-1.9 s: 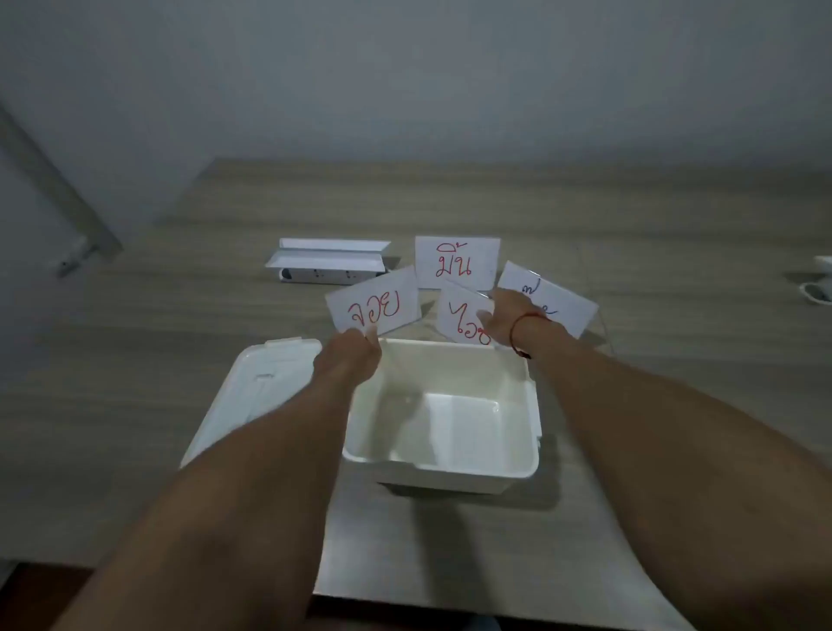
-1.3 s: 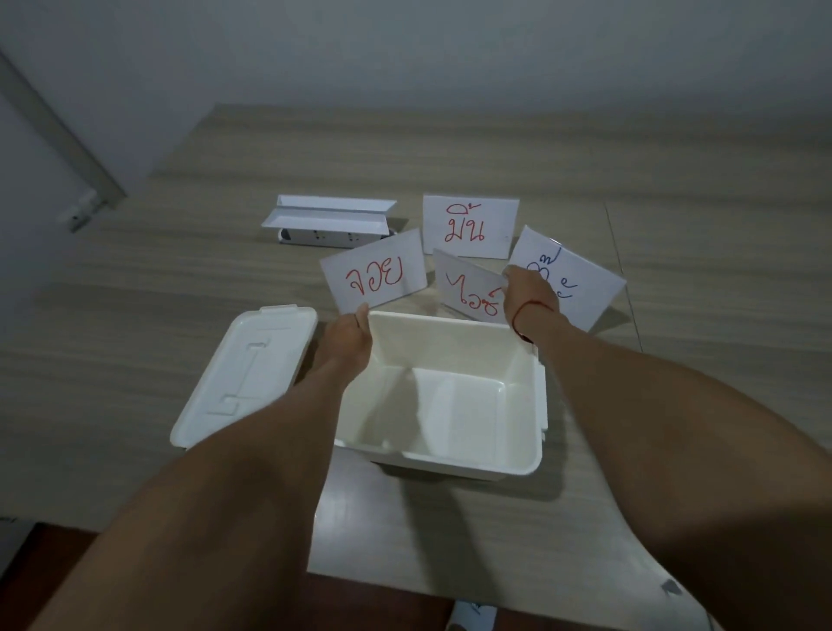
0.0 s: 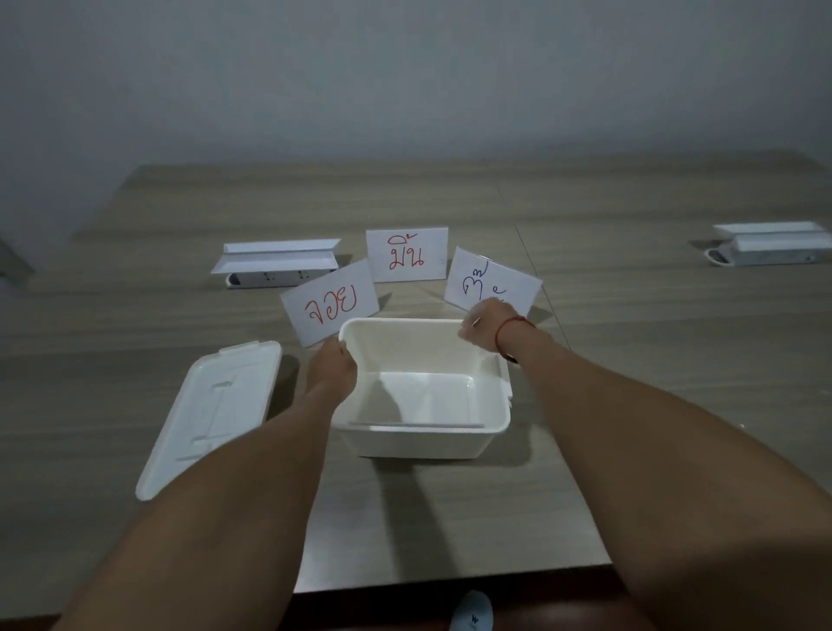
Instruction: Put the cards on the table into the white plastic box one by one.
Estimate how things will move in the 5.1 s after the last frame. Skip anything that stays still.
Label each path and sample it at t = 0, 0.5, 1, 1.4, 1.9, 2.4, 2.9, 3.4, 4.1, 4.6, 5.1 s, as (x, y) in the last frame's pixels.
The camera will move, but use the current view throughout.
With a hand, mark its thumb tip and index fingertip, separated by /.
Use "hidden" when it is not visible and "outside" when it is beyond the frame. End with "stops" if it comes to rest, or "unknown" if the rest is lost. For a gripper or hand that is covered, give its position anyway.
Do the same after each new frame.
white card with blue writing ต๊ะ: (493, 284) (485, 275) (478, 231) (419, 293) (415, 346) (415, 346) (415, 346) (415, 346) hidden hidden hidden
white card with red writing จอย: (330, 303) (330, 303) (330, 303) (330, 303) (330, 303) (334, 292) (323, 275) (388, 263) (391, 333) stops
white card with red writing มิ้น: (407, 254) (407, 254) (407, 254) (407, 254) (407, 254) (407, 254) (407, 254) (407, 254) (407, 254) (407, 254) (398, 236)
white plastic box: (421, 386) (443, 322) (438, 326) (432, 350) (423, 345) (417, 327) (407, 314) (412, 321) (399, 317) (386, 288) (386, 272)
left hand: (341, 341)/(344, 350) (363, 297)/(365, 312) (363, 302)/(364, 298) (351, 319)/(352, 310) (343, 312)/(343, 316) (322, 274)/(317, 282) (315, 264)/(304, 261) (372, 223)/(366, 236) (350, 283)/(345, 298) (320, 278)/(322, 267) (319, 258)/(328, 258)
right hand: (462, 332)/(468, 332) (506, 268)/(513, 263) (510, 213)/(504, 213) (450, 268)/(442, 271) (435, 329)/(432, 328) (416, 282)/(414, 282) (418, 275)/(425, 260) (475, 310)/(480, 300) (468, 306)/(468, 300) (435, 249)/(445, 258) (415, 236)/(414, 228)

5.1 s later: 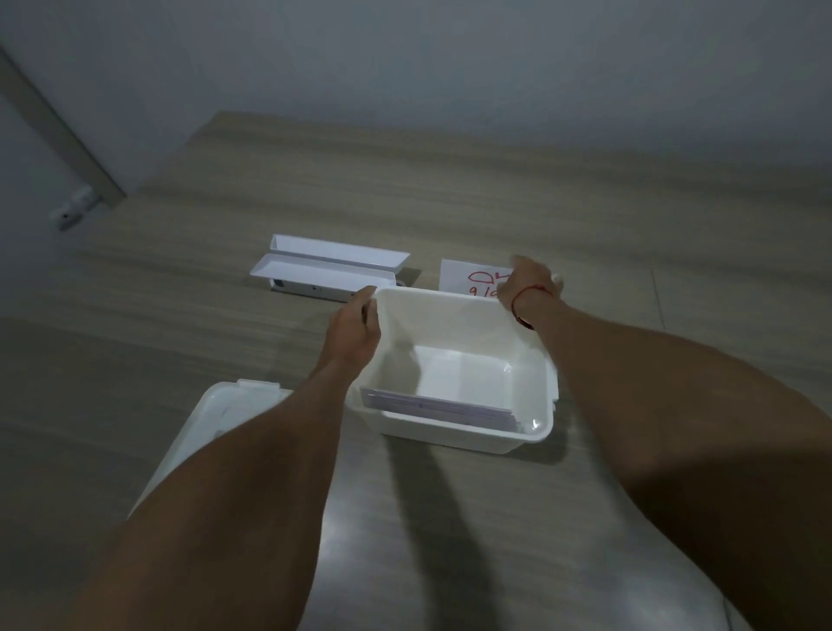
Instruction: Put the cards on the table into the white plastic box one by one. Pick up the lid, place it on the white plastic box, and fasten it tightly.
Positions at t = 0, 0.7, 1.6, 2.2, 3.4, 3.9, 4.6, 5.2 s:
white card with red writing มิ้น: (484, 280) (503, 246) (466, 375) (461, 423) stops
white plastic box: (452, 370) (456, 383) (457, 425) (453, 459) stops
white plastic lid with handle: (218, 416) (218, 416) (218, 416) hidden (206, 462) (184, 318) (246, 291) (402, 247)
left hand: (370, 301)/(383, 298) (365, 314)/(361, 315) (370, 345)/(376, 336) (328, 313)/(331, 331) (133, 513)/(129, 524) outside/(14, 324) (48, 236)/(49, 253) (263, 212)/(281, 212)
right hand: (508, 283)/(509, 268) (524, 218)/(505, 201) (485, 330)/(471, 328) (435, 321)/(454, 339) (245, 399)/(273, 381) (255, 244)/(253, 269) (331, 341)/(345, 361) (522, 294)/(527, 288)

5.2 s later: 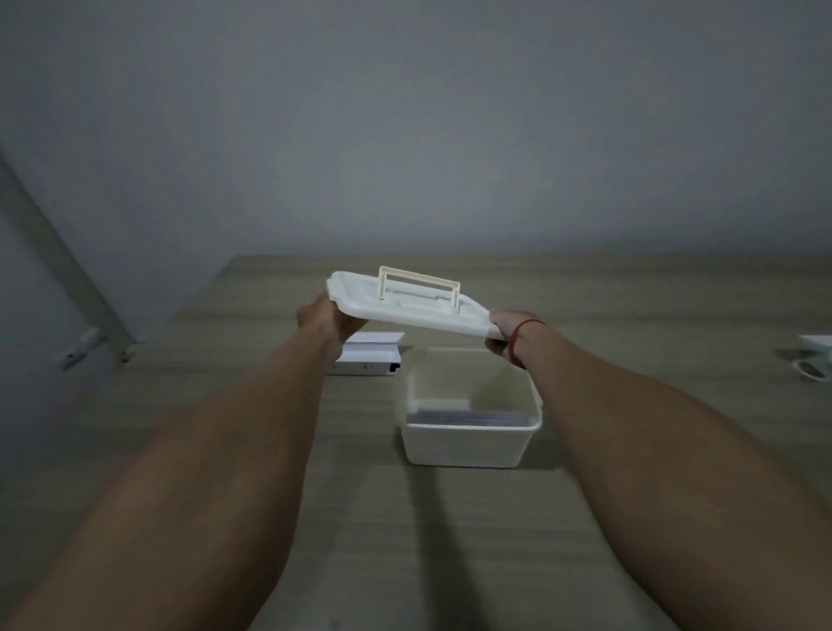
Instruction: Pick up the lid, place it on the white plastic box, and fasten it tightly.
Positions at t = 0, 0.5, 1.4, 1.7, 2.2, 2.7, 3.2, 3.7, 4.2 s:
white plastic box: (468, 406) (468, 406) (467, 427) (465, 430) (465, 430) (465, 431) (468, 430) (465, 437) (468, 396)
white plastic lid with handle: (415, 307) (475, 357) (465, 386) (464, 388) (464, 388) (464, 388) (463, 388) (463, 390) (461, 362)
left hand: (342, 293)/(349, 293) (418, 341)/(406, 354) (405, 370)/(392, 384) (405, 371)/(389, 390) (409, 366)/(386, 390) (400, 371)/(398, 389) (421, 348)/(391, 375) (434, 384)/(387, 373) (431, 354)/(390, 348)
right hand: (486, 318)/(488, 314) (536, 365)/(547, 372) (526, 374)/(537, 384) (521, 373)/(537, 390) (516, 370)/(539, 396) (523, 373)/(540, 386) (507, 351)/(530, 373) (503, 384)/(538, 383) (498, 353)/(526, 353)

